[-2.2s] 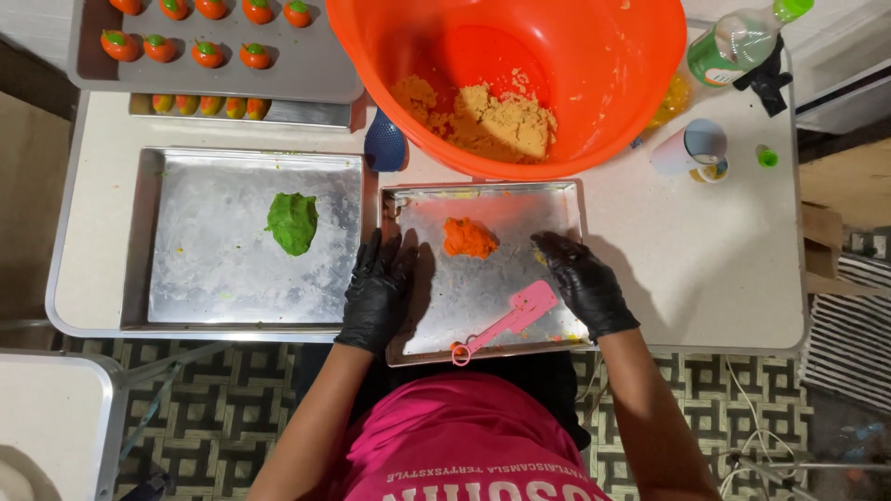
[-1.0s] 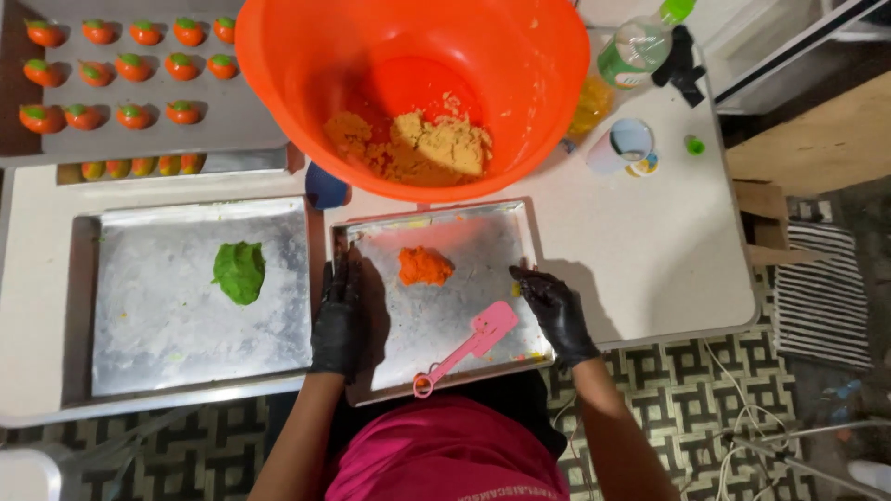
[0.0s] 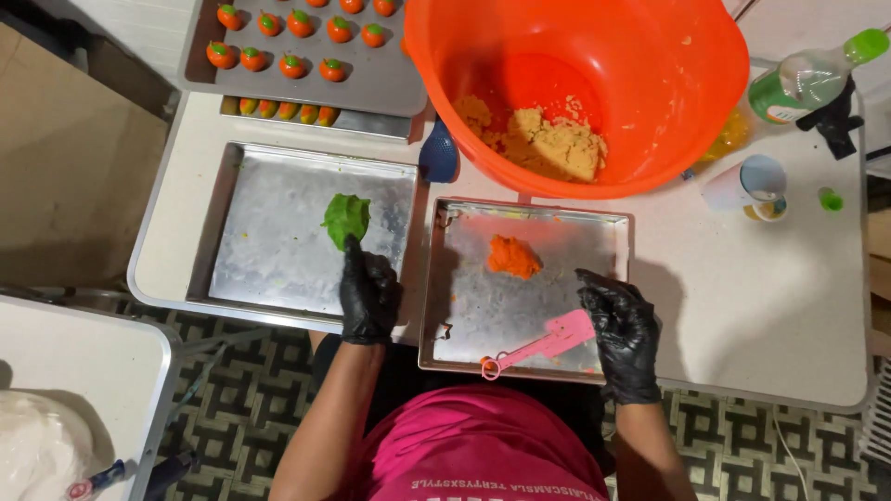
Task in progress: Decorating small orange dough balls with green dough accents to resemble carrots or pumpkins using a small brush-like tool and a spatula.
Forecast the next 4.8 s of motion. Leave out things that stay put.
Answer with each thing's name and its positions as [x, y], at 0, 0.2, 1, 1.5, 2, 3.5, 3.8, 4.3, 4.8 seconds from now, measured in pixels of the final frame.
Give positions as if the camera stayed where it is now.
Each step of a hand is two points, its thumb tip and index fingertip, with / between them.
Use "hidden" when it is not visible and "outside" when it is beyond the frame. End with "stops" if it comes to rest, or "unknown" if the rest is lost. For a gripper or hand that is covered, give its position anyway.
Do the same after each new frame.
pink spatula: [547, 342] [547, 342] [547, 342] [547, 342] [547, 342] [642, 295] [588, 356] [602, 292] [610, 252]
small olive-yellow dough piece: [460, 285] [436, 280] [344, 259] stops
metal figure-shaped cookie cutter: [444, 216] [444, 216] [443, 222] [410, 254] [350, 276] stops
left hand: [348, 240]/[370, 266] [362, 253]/[351, 236] [343, 290]/[321, 265] [287, 304]/[278, 286] [321, 283]/[309, 261] [443, 284]/[449, 250] [446, 275]/[436, 238] [437, 276]/[428, 235] [434, 277]/[430, 235]
right hand: [577, 289]/[583, 277] [583, 296]/[582, 284] [443, 250]/[439, 227] [407, 264]/[397, 249] [454, 336]/[461, 323] [682, 294]/[694, 294] [569, 393]/[570, 372] [584, 328]/[581, 319] [598, 281]/[601, 277]

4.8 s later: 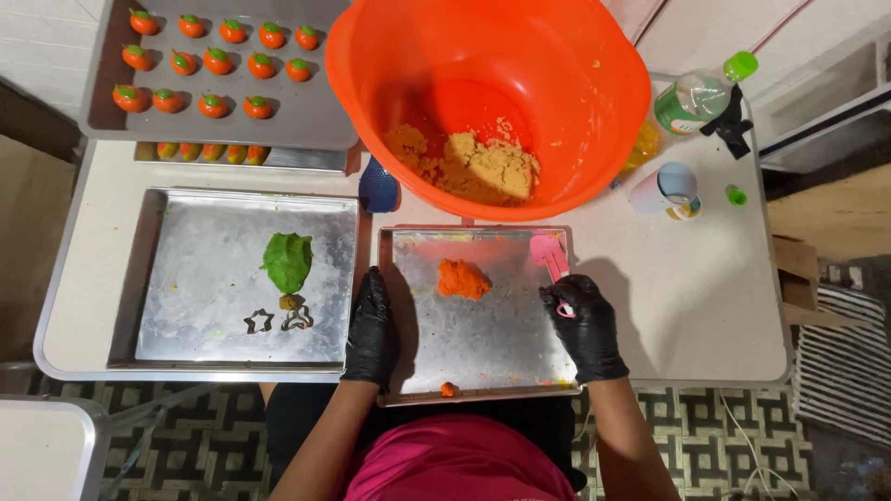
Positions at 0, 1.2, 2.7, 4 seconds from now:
pink spatula: [554, 267] [585, 257] [565, 321] [542, 361]
left hand: [387, 309]/[378, 268] [390, 312]/[377, 269] [385, 302]/[387, 275] [379, 294]/[386, 291]
right hand: [546, 296]/[549, 292] [617, 254]/[634, 236] [567, 294]/[566, 275] [583, 342]/[592, 332]

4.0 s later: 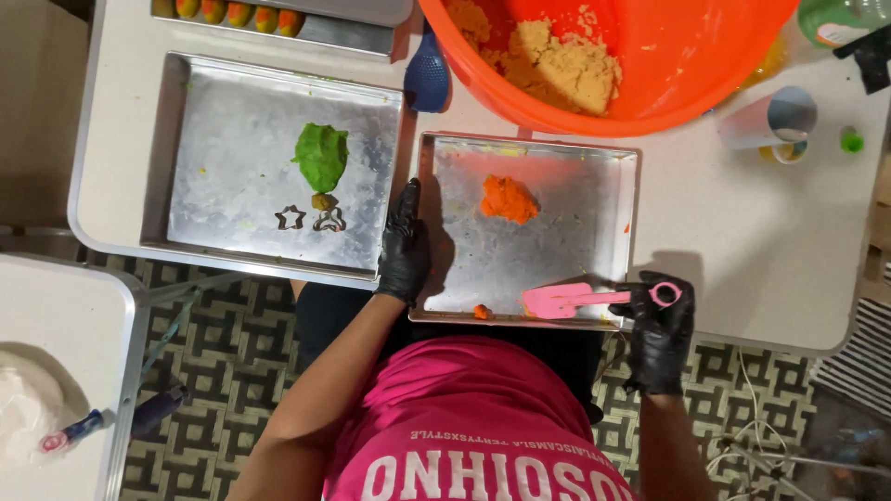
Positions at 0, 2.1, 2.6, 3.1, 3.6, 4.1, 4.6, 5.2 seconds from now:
pink spatula: [585, 298] [548, 271] [600, 251] [612, 264] [553, 229] [537, 224] [472, 235] [532, 269]
large orange dough lump: [508, 199] [508, 199] [525, 202] [493, 173] [485, 178] [499, 191] [467, 185] [431, 183]
left hand: [421, 203]/[428, 201] [534, 233]/[546, 192] [551, 210]/[539, 193] [478, 156]/[490, 141] [502, 172]/[497, 162] [517, 200]/[509, 165] [441, 169]/[460, 155] [393, 158]/[422, 138]
right hand: [637, 285]/[651, 276] [610, 325]/[582, 303] [641, 306]/[646, 299] [647, 307]/[644, 280] [582, 244]/[586, 242] [541, 239]/[550, 225] [505, 303]/[471, 277] [576, 317]/[570, 270]

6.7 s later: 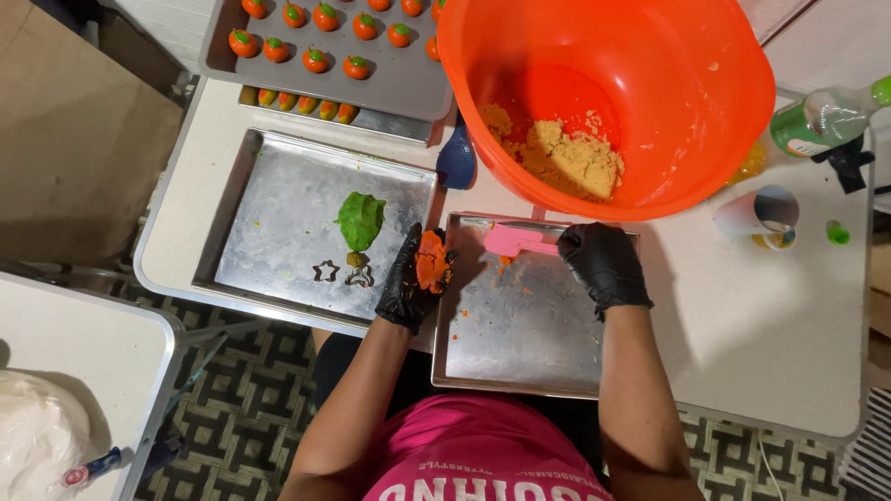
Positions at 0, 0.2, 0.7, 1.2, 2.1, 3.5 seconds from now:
pink spatula: [532, 242] [516, 237] [499, 235] [525, 257] [528, 266] [515, 275]
left hand: [423, 227]/[451, 225] [418, 230]/[444, 228] [427, 231]/[448, 233] [423, 231]/[447, 232] [406, 230]/[444, 229] [400, 237]/[424, 228]
right hand: [561, 241]/[567, 246] [539, 235]/[546, 244] [528, 238]/[529, 235] [556, 258]/[559, 261] [554, 292]/[554, 275] [537, 305]/[535, 298]

